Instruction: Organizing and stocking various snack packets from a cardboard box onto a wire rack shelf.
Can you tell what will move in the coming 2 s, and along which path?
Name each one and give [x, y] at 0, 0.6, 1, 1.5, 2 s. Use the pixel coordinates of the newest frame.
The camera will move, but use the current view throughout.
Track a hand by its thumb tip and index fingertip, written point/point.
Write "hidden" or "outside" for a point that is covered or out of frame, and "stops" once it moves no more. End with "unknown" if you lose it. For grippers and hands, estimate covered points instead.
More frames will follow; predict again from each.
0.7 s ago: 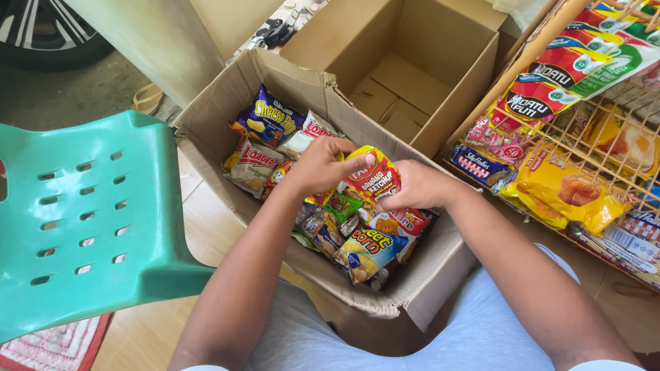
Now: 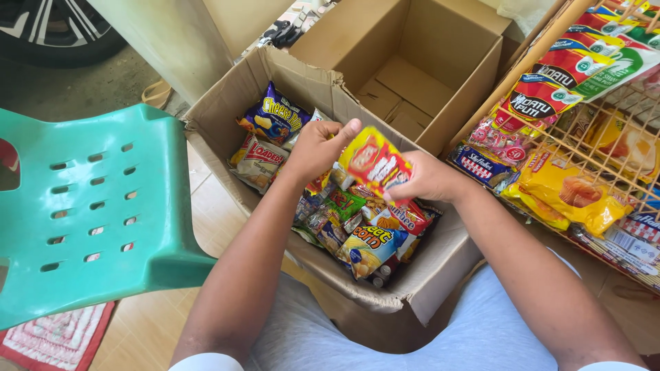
red and yellow Papa banana ketchup pouch: [375, 163] [387, 146] [488, 147] [580, 86] [572, 84]
red and yellow sauce pouch: [319, 183] [343, 182] [389, 214] [497, 183] [506, 173]
left hand: [360, 128]/[341, 154] [370, 135]/[371, 152] [426, 143]/[438, 158] [535, 107]/[531, 118] [542, 99]/[534, 106]
right hand: [387, 199]/[378, 182] [391, 169]/[380, 150] [499, 172]/[485, 151] [572, 103]/[577, 91] [564, 100]/[575, 97]

